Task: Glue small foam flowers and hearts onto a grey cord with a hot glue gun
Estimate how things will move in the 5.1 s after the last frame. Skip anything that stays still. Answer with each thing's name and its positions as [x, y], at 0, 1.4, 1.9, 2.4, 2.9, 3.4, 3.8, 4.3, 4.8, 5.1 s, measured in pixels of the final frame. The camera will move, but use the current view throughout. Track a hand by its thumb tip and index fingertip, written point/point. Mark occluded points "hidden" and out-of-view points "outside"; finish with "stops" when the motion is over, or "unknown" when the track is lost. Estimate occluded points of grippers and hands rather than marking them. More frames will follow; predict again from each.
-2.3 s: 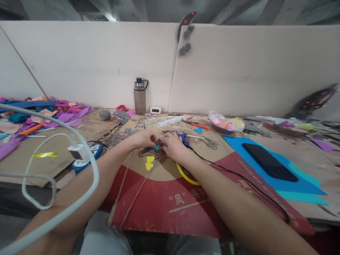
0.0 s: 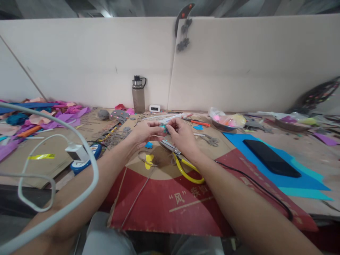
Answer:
teal foam flower: [165, 128] [152, 117] [147, 116] [145, 114] stops
blue hot glue gun: hidden [177, 134] [182, 109] [170, 114] [172, 114] [172, 114] [169, 117] [172, 114] [169, 117] [171, 115]
left hand: [166, 130]/[164, 126] [155, 116]/[150, 118] [150, 117]/[145, 118] [147, 115]/[144, 116] [149, 116]/[144, 116] [149, 115]/[144, 116] [149, 115]/[144, 116] stops
right hand: [168, 126]/[169, 128] [179, 140]/[183, 140] [178, 124]/[179, 117] [168, 125]/[167, 121] [168, 125]/[167, 119] [169, 124]/[167, 118] [168, 127]/[167, 121] [169, 125]/[166, 118] [167, 128]/[165, 122] [169, 126]/[166, 120]

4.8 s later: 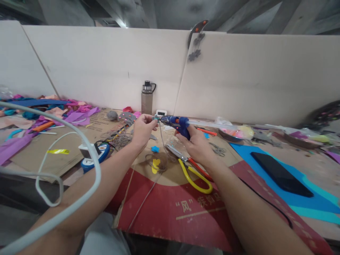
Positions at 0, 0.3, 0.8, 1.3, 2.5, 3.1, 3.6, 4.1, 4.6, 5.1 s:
teal foam flower: [156, 118] [155, 118] [161, 123] [169, 127] [177, 132] [174, 130] [175, 132] [174, 127] [175, 126] [172, 124]
blue hot glue gun: [180, 123] [182, 121] [188, 128] hidden hidden hidden hidden hidden hidden hidden
left hand: [159, 119]/[154, 119] [158, 119]/[152, 119] [165, 124]/[159, 121] [170, 128]/[166, 124] [178, 132]/[177, 130] [173, 128]/[169, 132] [174, 133]/[173, 130] [175, 131]/[170, 130] [177, 129]/[172, 130] [172, 127]/[170, 128]
right hand: [177, 134]/[175, 127] [179, 132]/[176, 126] [185, 132]/[186, 134] [170, 133]/[176, 126] [181, 127]/[178, 136] [177, 133]/[177, 133] [180, 128]/[182, 136] [180, 126]/[180, 139] [181, 123]/[182, 139] [180, 129]/[180, 131]

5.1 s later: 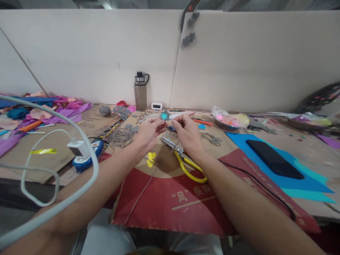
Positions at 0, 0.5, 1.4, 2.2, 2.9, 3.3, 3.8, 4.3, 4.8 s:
teal foam flower: [165, 116] [167, 116] [169, 118] [167, 120] [164, 119] [170, 121] [167, 122] [167, 128] [164, 126]
left hand: [166, 120]/[164, 121] [168, 121]/[164, 122] [173, 124]/[172, 120] [174, 124]/[172, 125] [171, 122]/[169, 123] [170, 121]/[170, 124] [169, 123]/[166, 125] [169, 128]/[168, 128] [166, 123]/[162, 124]
right hand: [174, 121]/[174, 123] [174, 117]/[172, 129] [176, 115]/[175, 128] [174, 117]/[172, 130] [171, 121]/[171, 124] [174, 121]/[176, 125] [172, 122]/[170, 122] [170, 125]/[172, 129] [168, 126]/[170, 128]

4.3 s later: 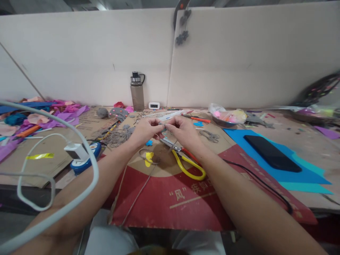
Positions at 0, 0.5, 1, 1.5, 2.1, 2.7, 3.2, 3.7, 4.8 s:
teal foam flower: [163, 127] [160, 126] [163, 126] [164, 126] [165, 124] [164, 125] [166, 125] [164, 128] [130, 107]
left hand: [166, 127]/[164, 128] [162, 123]/[158, 124] [165, 123]/[160, 123] [167, 121]/[164, 122] [167, 120]/[163, 120] [167, 121]/[164, 122] [164, 119]/[167, 122] [165, 123]/[164, 125] [128, 105]/[129, 105]
right hand: [166, 125]/[168, 128] [164, 125]/[166, 127] [166, 122]/[169, 126] [167, 123]/[170, 121] [169, 120]/[169, 125] [169, 121]/[170, 125] [171, 121]/[171, 124] [166, 124]/[167, 125] [159, 136]/[161, 142]

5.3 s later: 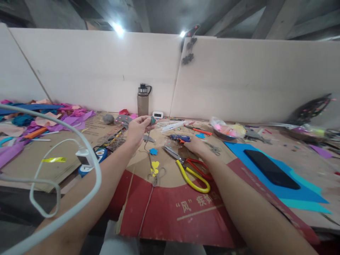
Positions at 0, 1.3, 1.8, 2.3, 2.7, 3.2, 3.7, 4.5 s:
blue hot glue gun: [181, 139] [178, 123] stops
right hand: [185, 145]/[188, 145] [176, 135]/[174, 130] [174, 135]/[172, 129] [175, 135]/[174, 125] stops

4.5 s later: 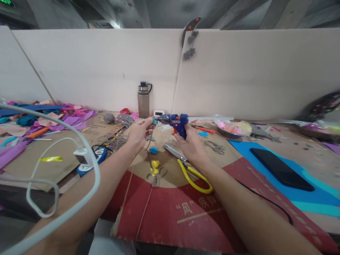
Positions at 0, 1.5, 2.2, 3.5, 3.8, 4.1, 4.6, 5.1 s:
teal foam flower: [155, 122] [164, 126] [167, 127] [175, 130] [172, 132] [173, 133] [171, 134] [170, 134]
grey cord: [155, 175] [155, 178] [161, 183] [163, 182] [162, 183] stops
blue hot glue gun: [178, 122] [190, 137] hidden hidden hidden hidden hidden hidden
left hand: [154, 119]/[153, 121] [163, 125]/[164, 124] [167, 125]/[166, 126] [168, 124]/[170, 129] [172, 129]/[171, 133] stops
right hand: [176, 133]/[175, 123] [163, 132]/[171, 126] [171, 126]/[171, 130] [179, 127]/[178, 130] [176, 130]/[176, 132] [175, 130]/[175, 133] [173, 132]/[173, 133] [173, 132]/[172, 133]

